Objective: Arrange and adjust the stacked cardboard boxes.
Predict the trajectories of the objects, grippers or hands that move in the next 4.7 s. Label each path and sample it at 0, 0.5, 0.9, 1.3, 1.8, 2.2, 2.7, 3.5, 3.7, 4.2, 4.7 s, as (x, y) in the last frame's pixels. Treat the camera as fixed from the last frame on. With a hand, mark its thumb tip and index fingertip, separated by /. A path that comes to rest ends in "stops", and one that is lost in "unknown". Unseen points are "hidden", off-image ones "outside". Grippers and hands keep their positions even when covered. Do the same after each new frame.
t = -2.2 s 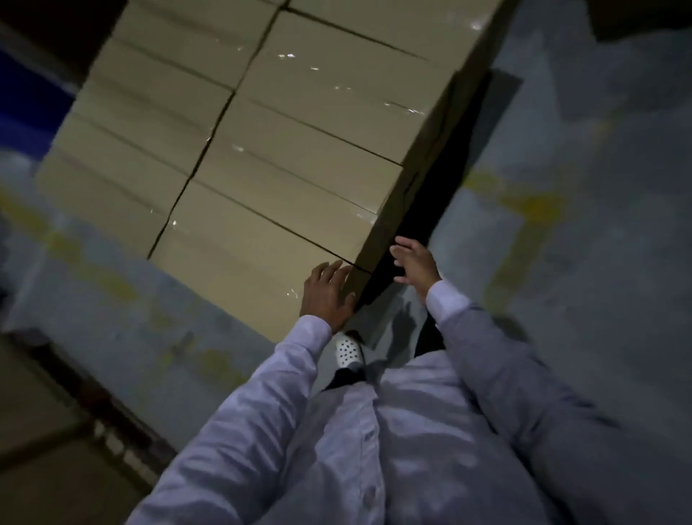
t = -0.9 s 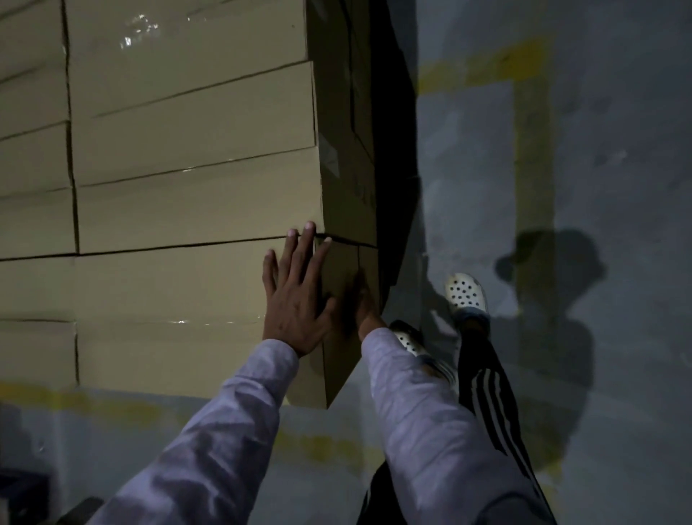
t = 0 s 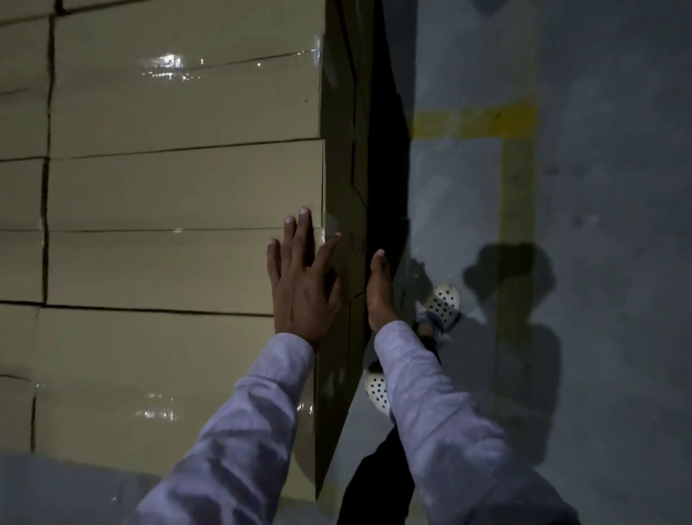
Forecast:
left hand: (333, 270)/(330, 232) (343, 269)/(337, 220) (327, 130)/(296, 86) (338, 129)/(305, 89) outside outside outside outside outside outside outside
right hand: (380, 246)/(374, 254) (367, 216)/(359, 237) (375, 180)/(371, 199) (382, 120)/(378, 153) outside/(391, 35) outside outside outside outside outside outside

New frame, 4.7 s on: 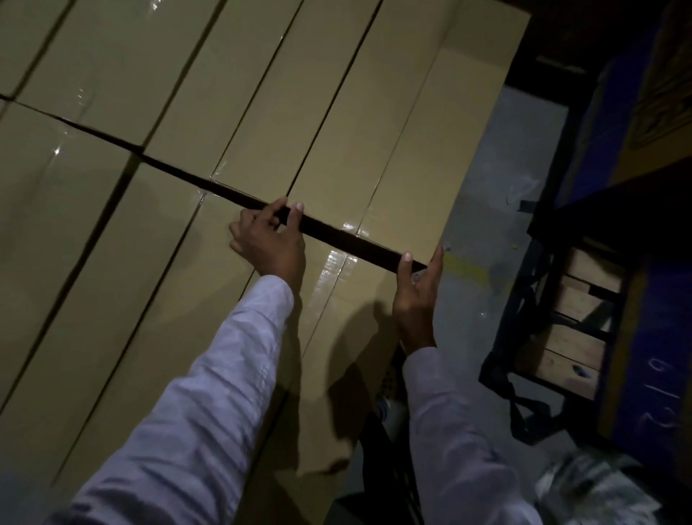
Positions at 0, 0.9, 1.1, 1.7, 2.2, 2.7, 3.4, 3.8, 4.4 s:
taped cardboard box: (262, 87) (262, 87) (262, 87) (274, 61) (274, 71) (267, 80) stops
left hand: (298, 201)/(286, 199) (289, 210)/(284, 209) (288, 210)/(284, 209) (177, 162)/(153, 151) (163, 158)/(148, 151) (240, 201)/(231, 182) (292, 239)/(278, 198) (291, 239)/(278, 199) (290, 239)/(283, 204)
right hand: (408, 254)/(441, 244) (420, 265)/(435, 256) (418, 263)/(439, 256) (268, 193)/(298, 178) (281, 205)/(292, 190) (324, 227)/(330, 196) (386, 268)/(434, 263) (423, 264)/(431, 263) (415, 267)/(429, 243)

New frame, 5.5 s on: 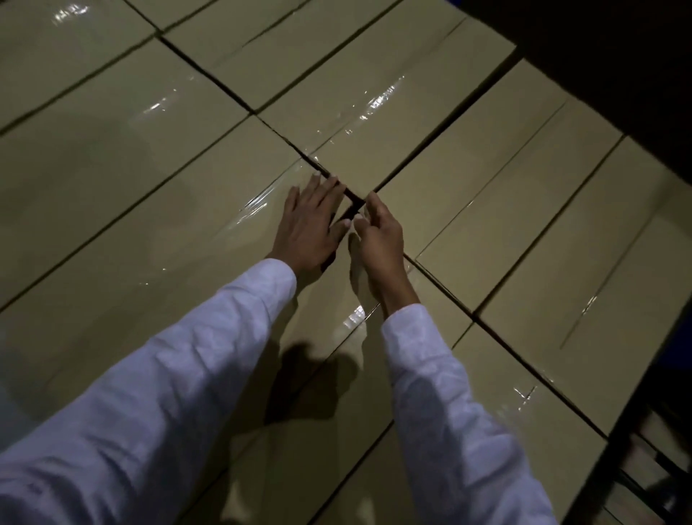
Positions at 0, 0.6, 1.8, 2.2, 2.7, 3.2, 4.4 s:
taped cardboard box: (173, 260) (173, 260) (173, 260) (173, 260) (213, 256) stops
left hand: (344, 212)/(339, 182) outside outside outside (32, 324)/(61, 303) (14, 308)/(46, 311) (7, 309)/(42, 316)
right hand: (357, 218)/(372, 194) outside outside/(86, 489) (113, 429)/(163, 403) (116, 426)/(176, 417) (129, 456)/(163, 423) (145, 478)/(144, 441)

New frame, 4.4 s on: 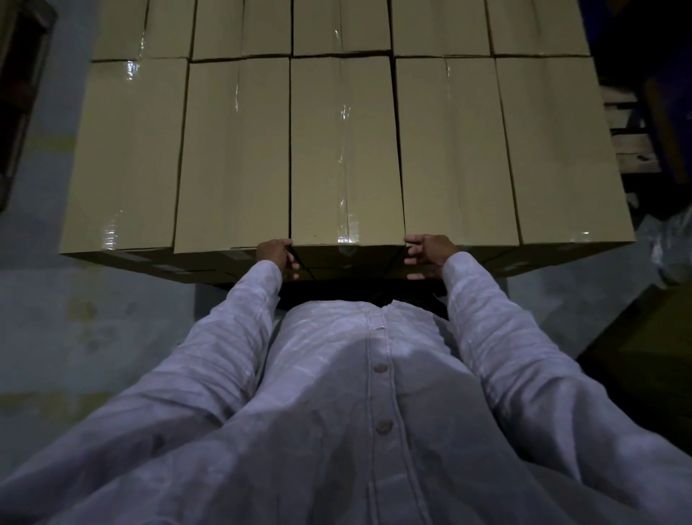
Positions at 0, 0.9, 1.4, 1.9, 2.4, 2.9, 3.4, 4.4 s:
taped cardboard box: (341, 26) (341, 26) (341, 26) (339, 0) stops
left hand: (280, 248)/(296, 243) (286, 257)/(292, 243) (298, 123)/(300, 117) (301, 59)/(292, 63) (288, 64)/(289, 61) (292, 67)/(290, 67) stops
right hand: (424, 244)/(404, 240) (407, 247)/(401, 235) (387, 123)/(382, 113) (382, 58)/(392, 51) (387, 69)/(388, 58) stops

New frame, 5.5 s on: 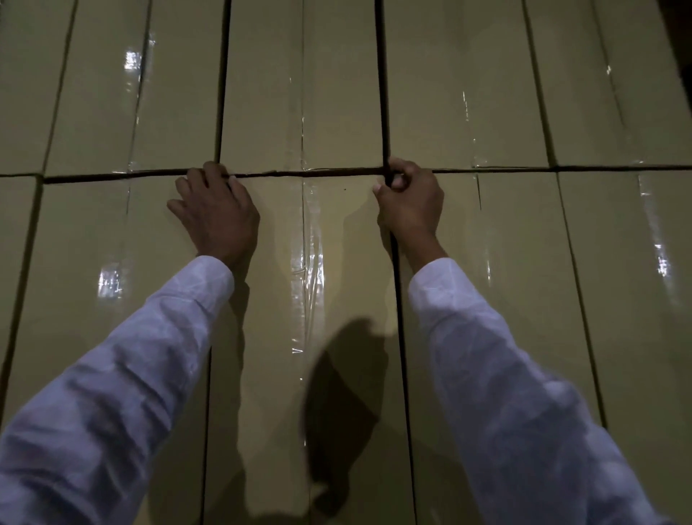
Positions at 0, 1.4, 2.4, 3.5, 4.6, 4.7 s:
taped cardboard box: (303, 81) (270, 57) stops
left hand: (231, 179)/(220, 177) (399, 205)/(391, 178) (410, 439)/(419, 381) outside/(412, 478) (280, 519)/(259, 456) (223, 518)/(205, 466)
right hand: (380, 182)/(390, 158) (505, 191)/(550, 179) (520, 440)/(548, 423) outside/(519, 496) (356, 518)/(371, 466) (308, 524)/(321, 473)

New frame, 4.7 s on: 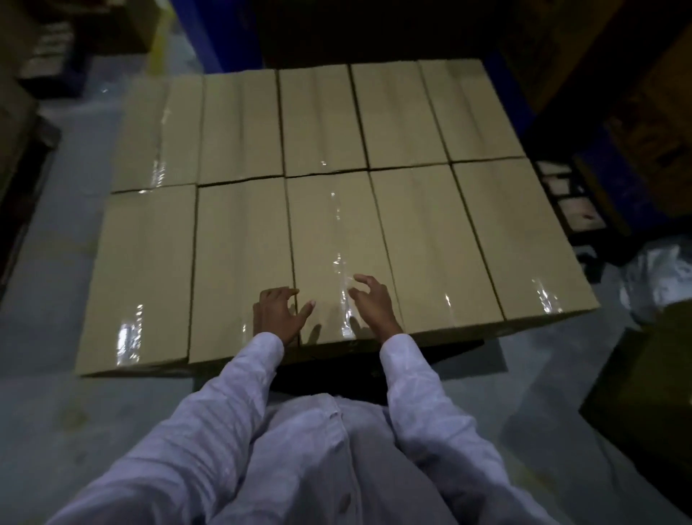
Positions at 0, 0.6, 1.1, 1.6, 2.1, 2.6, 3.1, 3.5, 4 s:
left hand: (312, 298)/(298, 292) (223, 348)/(216, 339) (201, 374)/(195, 366) (186, 385)/(198, 364) (177, 383)/(197, 364) (177, 375)/(184, 362) (108, 381)/(96, 373) (94, 370)/(94, 359) (75, 383)/(80, 370)
right hand: (349, 286)/(351, 275) (286, 308)/(281, 297) (299, 306)/(295, 298) (301, 337)/(299, 329) (300, 339)/(301, 333) (288, 337)/(287, 325) (196, 342)/(190, 337) (184, 340)/(186, 336) (200, 363)/(201, 347)

